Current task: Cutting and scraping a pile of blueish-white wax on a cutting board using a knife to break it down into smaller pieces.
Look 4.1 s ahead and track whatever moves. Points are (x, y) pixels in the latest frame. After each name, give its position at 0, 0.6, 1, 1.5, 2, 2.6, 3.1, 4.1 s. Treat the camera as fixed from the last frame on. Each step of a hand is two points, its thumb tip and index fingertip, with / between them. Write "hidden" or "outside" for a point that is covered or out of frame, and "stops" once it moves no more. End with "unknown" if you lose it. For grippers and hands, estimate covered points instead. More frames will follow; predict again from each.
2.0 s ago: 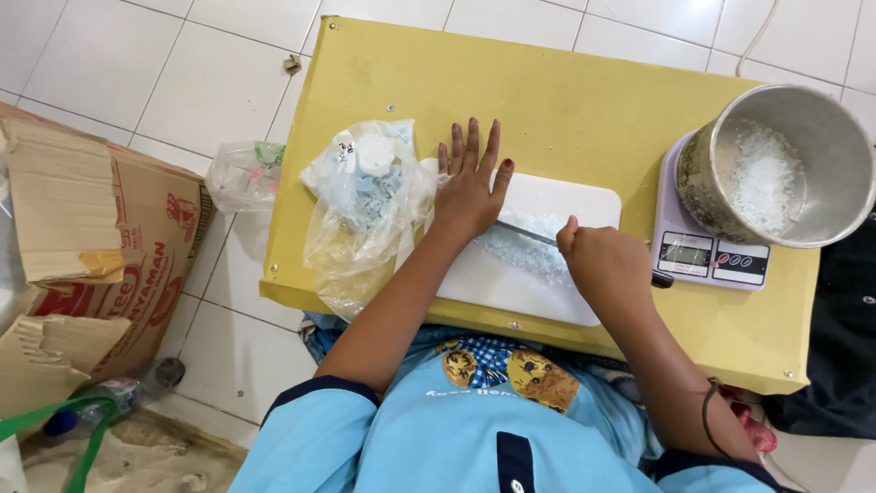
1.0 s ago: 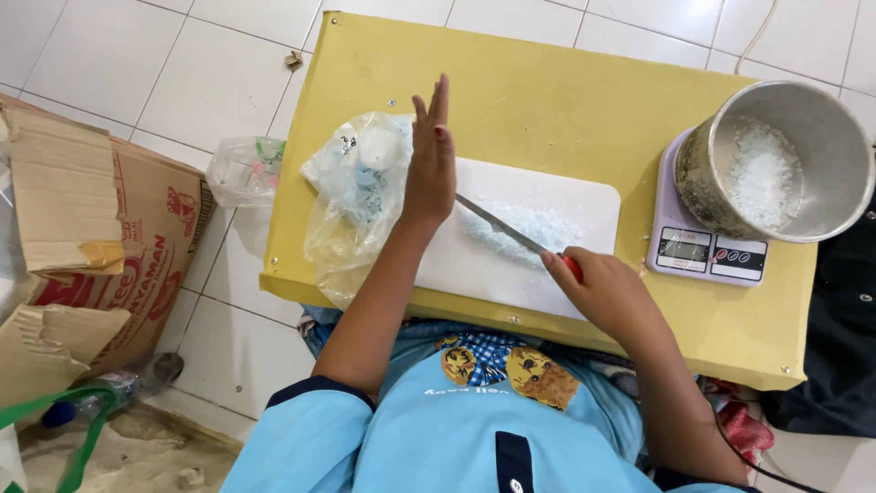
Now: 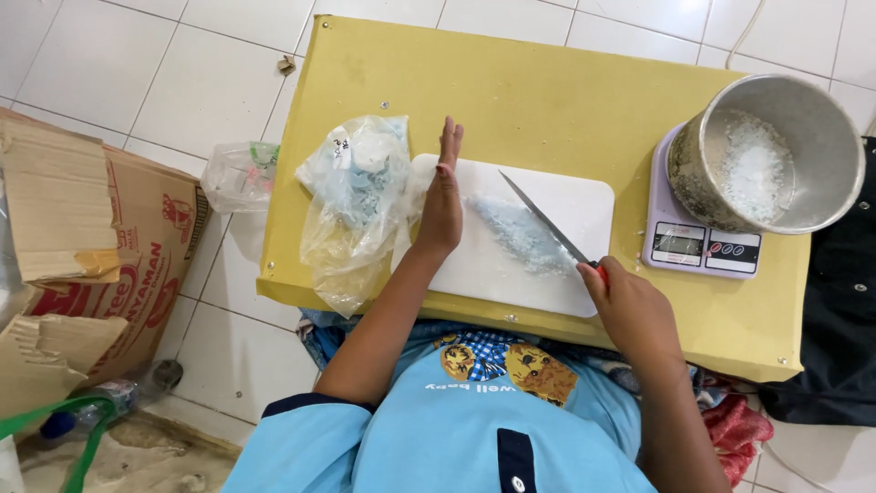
kitchen knife with red and black handle: (576, 255) (561, 255) (560, 198) (537, 169) (559, 207) (556, 232) stops
left hand: (440, 166)/(450, 121) (391, 157)/(426, 113) (424, 179)/(440, 95) (420, 204)/(431, 123) (456, 194)/(462, 124) (505, 177)/(495, 132) (518, 177)/(509, 129) (513, 175)/(497, 131)
right hand: (580, 270)/(601, 288) (574, 272)/(590, 273) (586, 216)/(588, 222) (566, 177)/(561, 165) (590, 216)/(591, 204) (585, 245)/(590, 236) (581, 254)/(585, 239) (568, 238)/(583, 243)

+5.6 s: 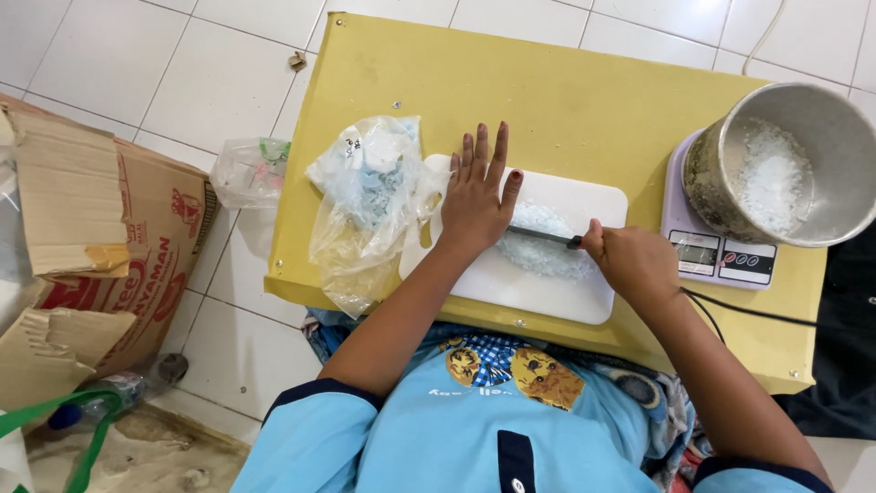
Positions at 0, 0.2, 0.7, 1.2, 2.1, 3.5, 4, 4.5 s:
kitchen knife with red and black handle: (564, 241) (568, 232) (570, 219) (571, 202) (567, 228) (554, 253) (541, 266) (533, 267)
left hand: (520, 173)/(504, 127) (513, 173)/(499, 128) (512, 170)/(496, 127) (530, 142)/(509, 91) (525, 166)/(510, 124) (534, 178)/(525, 129) (527, 183)/(525, 131) (517, 182)/(513, 134)
right hand: (596, 226)/(605, 254) (603, 215)/(613, 248) (599, 201)/(618, 234) (607, 183)/(632, 218) (597, 209)/(610, 246) (584, 245)/(592, 281) (552, 278)/(569, 288) (544, 282)/(562, 281)

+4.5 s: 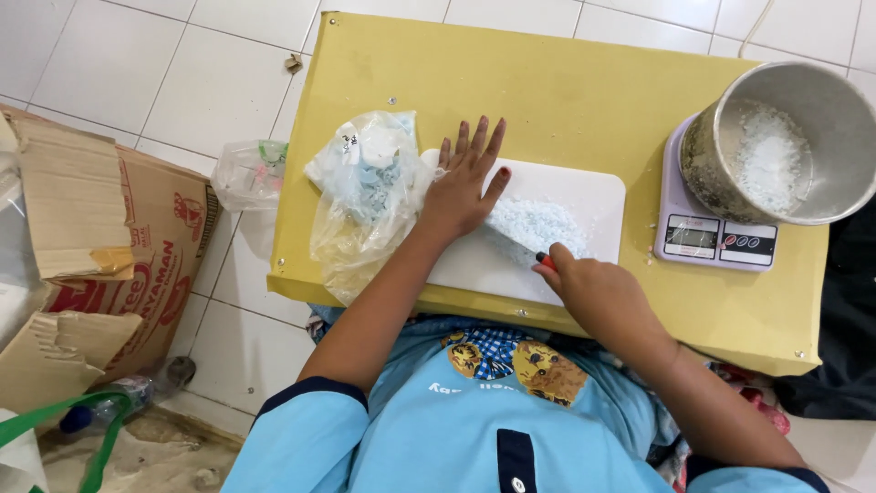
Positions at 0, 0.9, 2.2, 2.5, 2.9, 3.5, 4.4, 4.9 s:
kitchen knife with red and black handle: (531, 255) (525, 265) (552, 263) (566, 243) (563, 233) (567, 211) (561, 201) (574, 226)
left hand: (511, 171)/(505, 123) (518, 179)/(518, 129) (537, 176)/(538, 126) (540, 169)/(532, 121) (522, 162)/(511, 117) (515, 153)/(500, 112) (517, 144)/(497, 106) (527, 166)/(510, 125)
right hand: (542, 269)/(561, 267) (529, 283)/(547, 283) (562, 279)/(573, 278) (579, 255)/(589, 248) (572, 248)/(589, 241) (593, 188)/(612, 227) (583, 187)/(604, 218) (596, 205)/(608, 243)

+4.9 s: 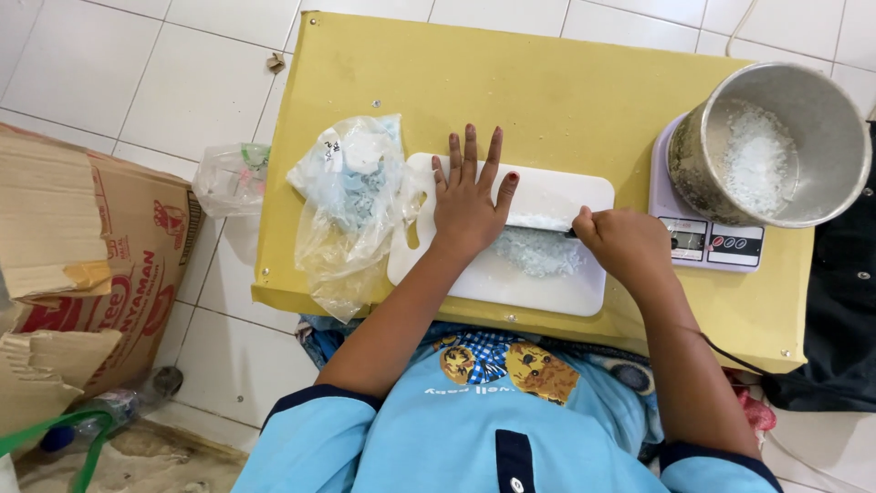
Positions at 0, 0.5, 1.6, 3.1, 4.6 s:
kitchen knife with red and black handle: (563, 233) (558, 243) (552, 263) (559, 216) (529, 282)
left hand: (515, 173)/(497, 131) (519, 173)/(502, 128) (522, 187)/(509, 136) (509, 170)/(490, 127) (400, 219)/(393, 162)
right hand: (584, 212)/(597, 249) (585, 224)/(595, 259) (578, 246)/(587, 281) (580, 194)/(597, 226) (540, 306)/(546, 325)

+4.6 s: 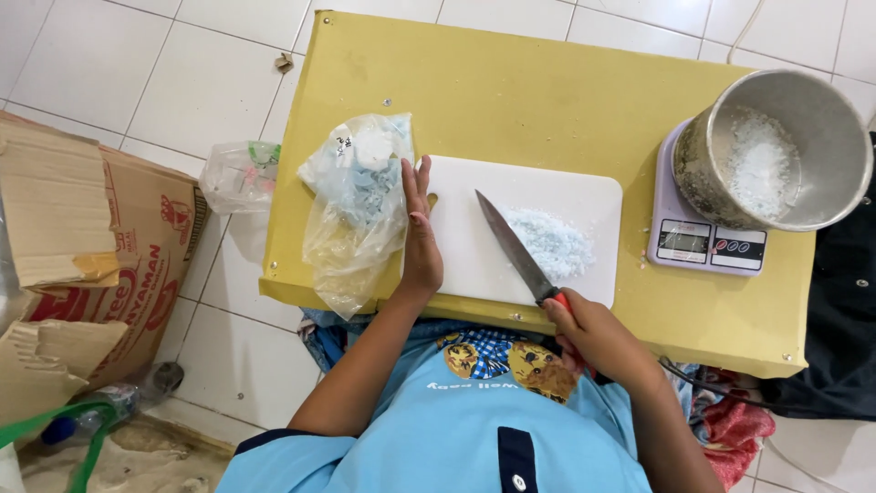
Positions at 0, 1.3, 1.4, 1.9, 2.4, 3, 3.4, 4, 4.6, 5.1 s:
kitchen knife with red and black handle: (537, 282) (580, 278) (586, 295) (569, 253) (566, 241) (570, 223) (569, 206) (556, 185) (567, 221) (565, 228)
pile of chopped bluish-white wax: (546, 242) (534, 241) (534, 240) (529, 226) (546, 237) stops
left hand: (413, 216)/(405, 161) (395, 216)/(394, 163) (394, 215)/(394, 164) (411, 213)/(414, 156) (535, 181)/(522, 124) (526, 169)/(505, 123) (516, 163)/(502, 122) (510, 140)/(500, 94) (523, 167)/(513, 125) (522, 168)/(511, 125)
right hand: (548, 306)/(552, 326) (598, 306)/(604, 294) (607, 318)/(612, 308) (594, 272)/(601, 262) (590, 257)/(593, 247) (599, 198)/(606, 245) (599, 181)/(615, 214) (581, 165)/(595, 210) (589, 192)/(604, 240) (595, 204)/(608, 248)

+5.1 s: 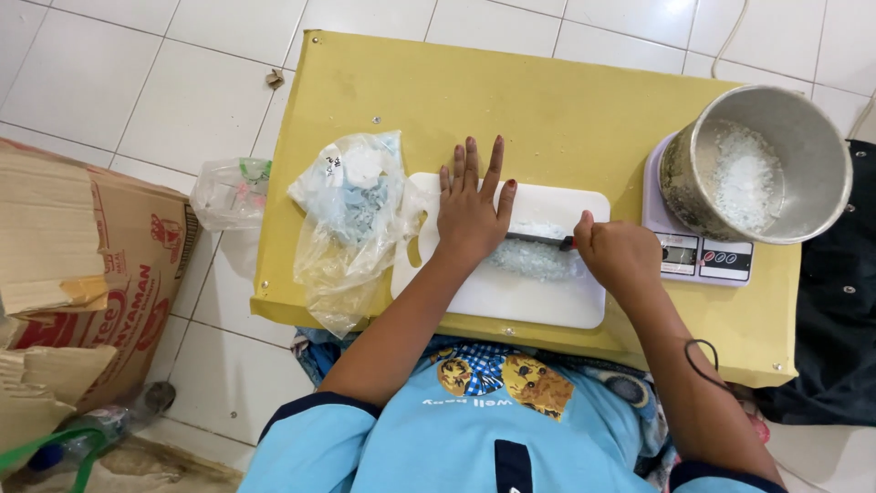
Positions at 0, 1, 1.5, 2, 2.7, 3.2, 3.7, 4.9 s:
kitchen knife with red and black handle: (556, 242) (559, 241) (562, 247) (561, 256) (556, 297) (558, 254) (557, 242) (561, 242)
left hand: (512, 184)/(500, 141) (510, 187)/(497, 145) (511, 191)/(499, 150) (511, 193)/(499, 153) (511, 234)/(500, 183) (518, 200)/(500, 151) (502, 192)/(485, 151) (509, 187)/(491, 144)
right hand: (585, 218)/(598, 261) (586, 220)/(601, 255) (588, 227)/(602, 265) (588, 238)/(604, 277) (585, 278)/(601, 316) (589, 235)/(601, 276) (585, 222)/(602, 258) (586, 222)/(600, 255)

